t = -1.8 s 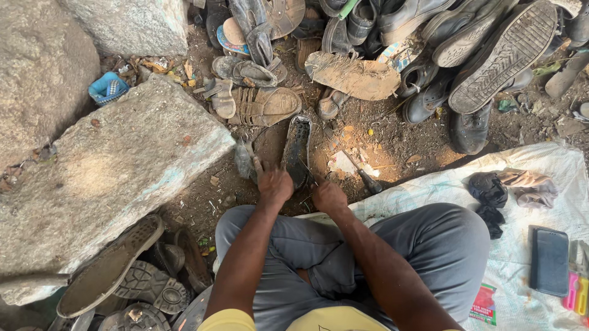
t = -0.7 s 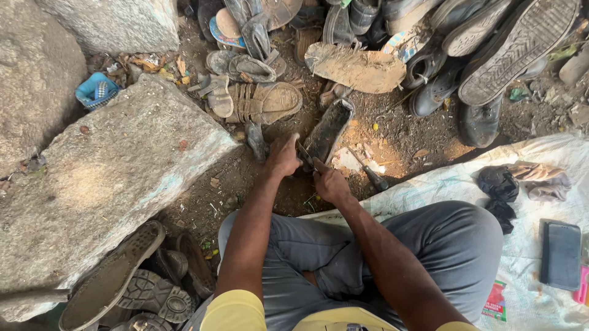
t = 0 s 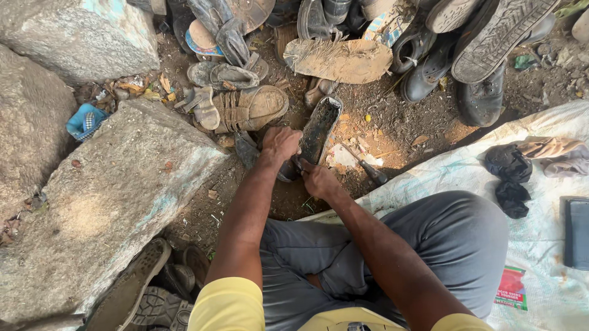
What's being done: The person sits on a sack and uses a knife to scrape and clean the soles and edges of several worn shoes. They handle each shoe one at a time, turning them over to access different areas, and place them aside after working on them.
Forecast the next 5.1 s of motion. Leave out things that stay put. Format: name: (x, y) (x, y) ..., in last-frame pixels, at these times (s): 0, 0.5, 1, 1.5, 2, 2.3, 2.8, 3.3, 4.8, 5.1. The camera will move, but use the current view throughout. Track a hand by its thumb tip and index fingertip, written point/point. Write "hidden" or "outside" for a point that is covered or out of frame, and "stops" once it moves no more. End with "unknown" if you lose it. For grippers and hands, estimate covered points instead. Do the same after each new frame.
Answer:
knife with blue handle: (302, 167) (304, 177) (303, 191) (315, 158) outside (388, 121) (354, 129) (354, 132) (352, 119) (339, 141)
black shoe sole with pale rim: (318, 132) (316, 134) (317, 137) (313, 154) (318, 137) (317, 144) (141, 320) outside stops
torn grey shoe upper: (248, 151) (247, 146) (249, 145) (267, 161) hidden hidden hidden hidden hidden hidden
black leather shoe: (314, 20) (314, 20) (314, 20) (314, 20) (314, 20) (314, 20) hidden hidden (292, 153) (288, 147)
left hand: (292, 144)/(289, 140) (287, 139)/(283, 146) (292, 139)/(284, 144) (276, 152)/(269, 153) (301, 162)/(289, 163) (294, 163)/(291, 165) outside outside (267, 175)/(266, 173) (293, 176)/(278, 168)
right hand: (305, 172)/(302, 159) (312, 183)/(304, 168) (317, 201)/(316, 196) (304, 184)/(308, 173) outside (373, 142)/(381, 128) (345, 158)/(347, 142) (347, 157)/(353, 147) (345, 141)/(355, 123) (340, 161)/(349, 153)

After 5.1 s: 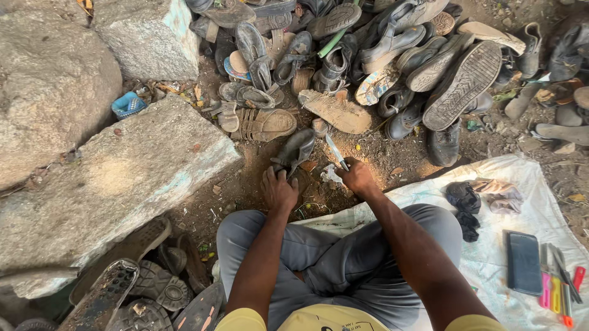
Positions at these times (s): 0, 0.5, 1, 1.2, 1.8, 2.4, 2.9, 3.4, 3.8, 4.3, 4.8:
knife with blue handle: (337, 154) (337, 115) (280, 68) outside (337, 171) (308, 162) (300, 163) (311, 179) (311, 174) (311, 171) (313, 166)
black leather shoe: (293, 154) (289, 145) (285, 145) (285, 145) (285, 146) (295, 143) (291, 145) (292, 147) (293, 144) stops
worn tan sole: (335, 111) (326, 103) (240, 45) outside hidden hidden hidden hidden hidden hidden hidden
left hand: (293, 180)/(280, 173) (286, 178)/(281, 174) (290, 173)/(287, 173) (291, 174)/(286, 166) (283, 167)/(279, 167) (293, 173)/(287, 158) (293, 168)/(289, 160) (297, 161)/(293, 157) stops
right hand: (336, 170)/(344, 165) (336, 128)/(339, 112) (283, 82)/(283, 82) (40, 97)/(17, 62) (337, 181)/(340, 180) (315, 173)/(317, 163) (316, 179)/(312, 167) (316, 189)/(320, 188) (316, 183)/(320, 185) (315, 181)/(320, 181) (320, 175)/(325, 180)

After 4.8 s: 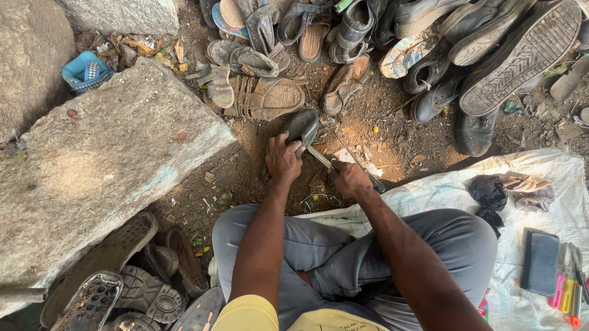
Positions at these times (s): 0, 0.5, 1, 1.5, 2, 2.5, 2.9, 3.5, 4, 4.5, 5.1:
knife with blue handle: (321, 158) (315, 154) (306, 170) (304, 170) (301, 171) (299, 177) (298, 192) (310, 194) (307, 192) (311, 187) (312, 186)
left hand: (302, 151)/(300, 146) (301, 148)/(297, 143) (295, 144)/(292, 140) (299, 144)/(296, 141) (297, 143)/(292, 140) (298, 139)/(294, 139) (299, 141)/(293, 137) (309, 167)/(301, 165) (310, 164)/(300, 161) stops
right hand: (330, 170)/(334, 173) (321, 162)/(323, 158) (307, 180)/(311, 175) (303, 179)/(308, 173) (302, 182)/(305, 176) (300, 193)/(306, 188) (304, 208)/(307, 201) (310, 206)/(315, 197) (307, 202)/(308, 195) (312, 199)/(316, 188) (312, 199)/(316, 192)

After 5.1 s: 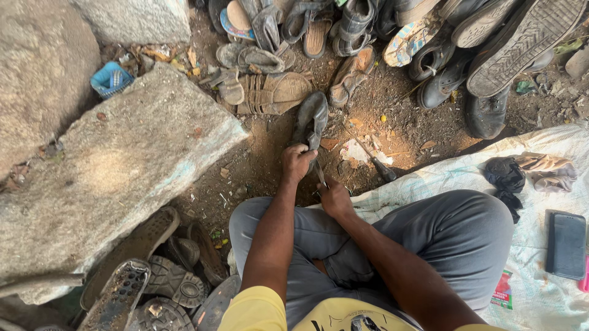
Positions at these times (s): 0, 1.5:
knife with blue handle: (320, 175) (314, 185)
right hand: (321, 187)/(325, 181) (318, 199)/(323, 189)

